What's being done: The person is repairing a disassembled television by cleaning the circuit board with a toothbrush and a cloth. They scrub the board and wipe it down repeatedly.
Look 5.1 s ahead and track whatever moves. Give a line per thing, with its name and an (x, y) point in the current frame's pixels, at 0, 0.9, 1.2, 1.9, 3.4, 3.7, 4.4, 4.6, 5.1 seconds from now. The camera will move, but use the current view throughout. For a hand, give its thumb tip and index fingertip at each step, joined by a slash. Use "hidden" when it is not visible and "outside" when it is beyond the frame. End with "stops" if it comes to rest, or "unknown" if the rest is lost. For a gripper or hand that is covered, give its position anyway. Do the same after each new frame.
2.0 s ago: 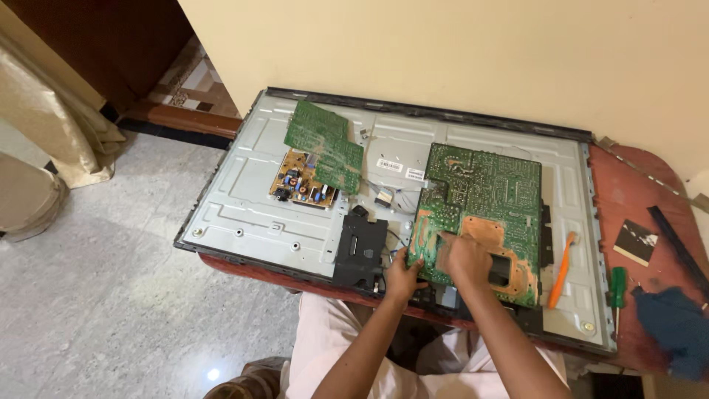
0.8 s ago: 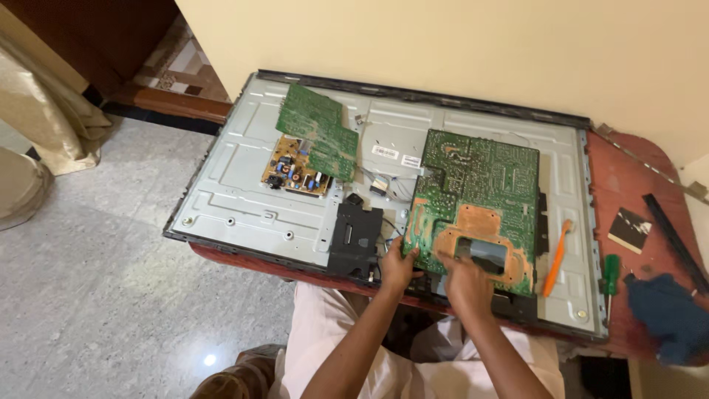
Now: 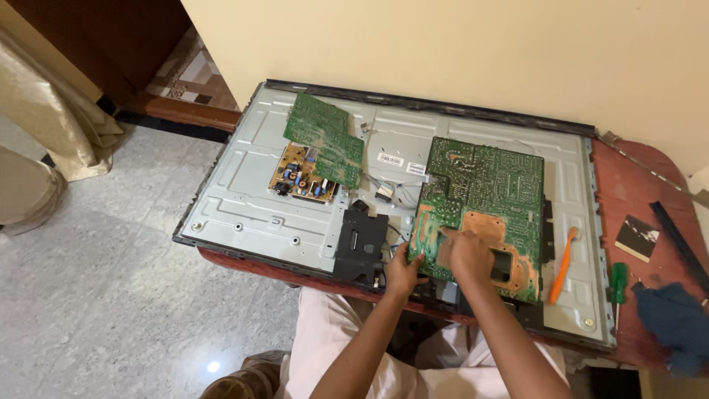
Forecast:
right hand: (454, 240)/(441, 230) (456, 254)/(440, 242) (458, 271)/(441, 255) (459, 268)/(442, 253) (460, 280)/(443, 263) (463, 244)/(457, 240) (456, 272)/(444, 260) (458, 257)/(447, 250) (449, 257)/(434, 243)

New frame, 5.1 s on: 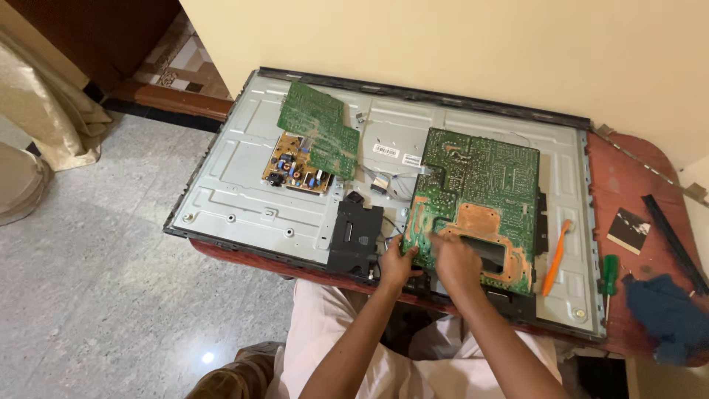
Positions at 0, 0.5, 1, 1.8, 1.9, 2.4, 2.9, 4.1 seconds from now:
orange toothbrush: (556, 257) (556, 257) (556, 257) (556, 257) (556, 257) (556, 257) (565, 254) (427, 255)
left hand: (416, 248)/(408, 235) (417, 250)/(408, 236) (415, 249)/(407, 235) (417, 249)/(407, 236) (415, 248)/(404, 235) (411, 244)/(404, 236) (404, 239)/(404, 235) (387, 238)/(389, 228)
right hand: (444, 251)/(429, 237) (440, 238)/(426, 226) (438, 239)/(427, 231) (447, 253)/(431, 241) (443, 241)/(427, 231) (560, 276)/(575, 274) (550, 266)/(565, 258) (430, 280)/(431, 260)

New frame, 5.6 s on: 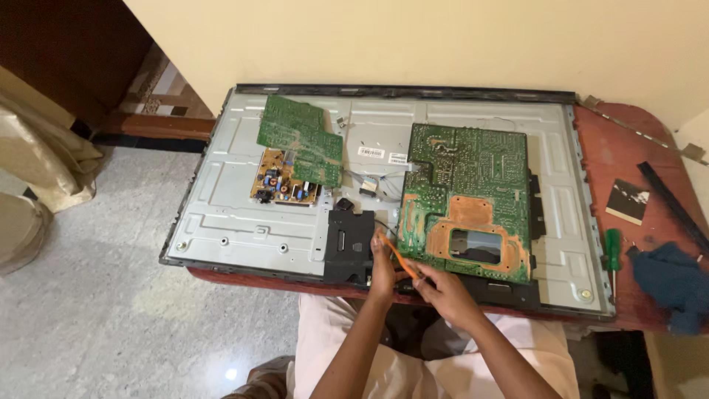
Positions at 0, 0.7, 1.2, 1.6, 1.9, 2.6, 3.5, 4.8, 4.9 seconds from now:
orange toothbrush: (401, 260) (588, 243) (570, 249) stops
thin red and white pen-like tool: hidden hidden (554, 250) (467, 220) (456, 218) (454, 225) (453, 235) (423, 245) (446, 247)
left hand: (377, 239)/(380, 227) (389, 240)/(398, 235) (403, 247)/(392, 231) (406, 252)/(400, 234) (412, 252)/(400, 234) (413, 242)/(397, 221) (419, 251)/(392, 225) (421, 250)/(419, 222) (421, 232)/(419, 220)
right hand: (419, 283)/(412, 261) (575, 264)/(592, 251) (557, 257)/(557, 240) (469, 218)/(458, 215) (446, 215)/(438, 214) (438, 223)/(434, 217) (435, 230)/(429, 230) (425, 253)/(422, 229) (431, 250)/(437, 222)

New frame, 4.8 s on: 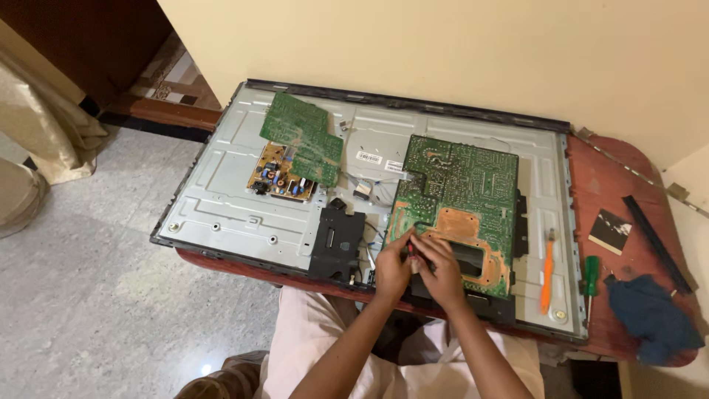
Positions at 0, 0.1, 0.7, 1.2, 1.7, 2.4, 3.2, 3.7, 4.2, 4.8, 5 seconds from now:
thin red and white pen-like tool: (413, 250) (435, 255) (454, 248) stops
left hand: (411, 256)/(412, 229) (413, 238)/(412, 227) (410, 236)/(407, 230) (403, 236)/(397, 233) (407, 247)/(406, 240) (409, 250)/(407, 249) (413, 249)/(411, 248) (407, 242)/(404, 232) (409, 240)/(407, 230) (404, 236)/(406, 225) (407, 235)/(408, 224)
right hand: (414, 258)/(414, 235) (420, 256)/(428, 229) (441, 245)/(441, 231) stops

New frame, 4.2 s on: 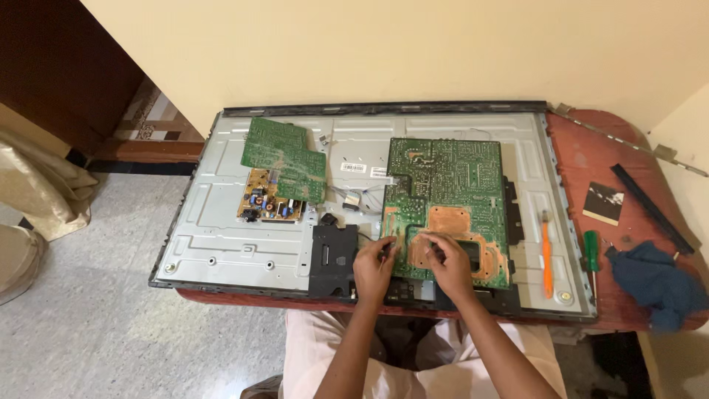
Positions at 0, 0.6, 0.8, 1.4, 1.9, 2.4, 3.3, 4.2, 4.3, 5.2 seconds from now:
left hand: (395, 248)/(392, 238) (390, 244)/(390, 233) (392, 243)/(392, 232) (391, 242)/(392, 233) (394, 246)/(396, 237) (397, 240)/(396, 241) (393, 255)/(403, 236) (395, 266)/(405, 246) (395, 263)/(405, 245) (400, 226)/(401, 223)

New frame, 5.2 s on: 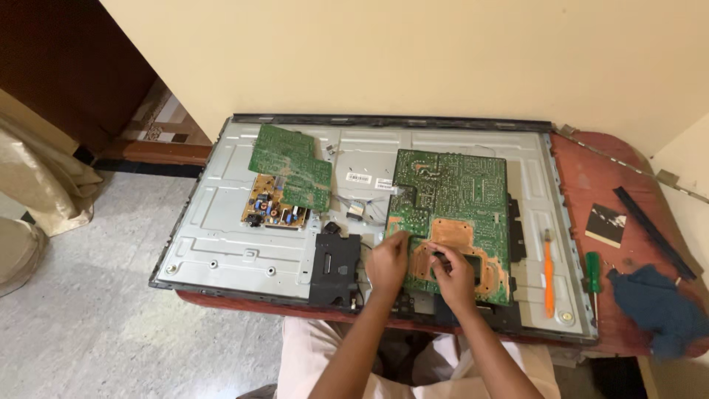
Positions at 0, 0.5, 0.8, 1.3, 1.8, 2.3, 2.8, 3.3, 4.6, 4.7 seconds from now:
left hand: (404, 239)/(405, 235) (428, 251)/(422, 248) (409, 248)/(411, 242) (428, 249)/(427, 245) (404, 245)/(405, 241) (409, 249)/(411, 242) (421, 253)/(419, 247) (416, 252)/(417, 241) (392, 288)/(402, 276) (389, 289)/(402, 275)

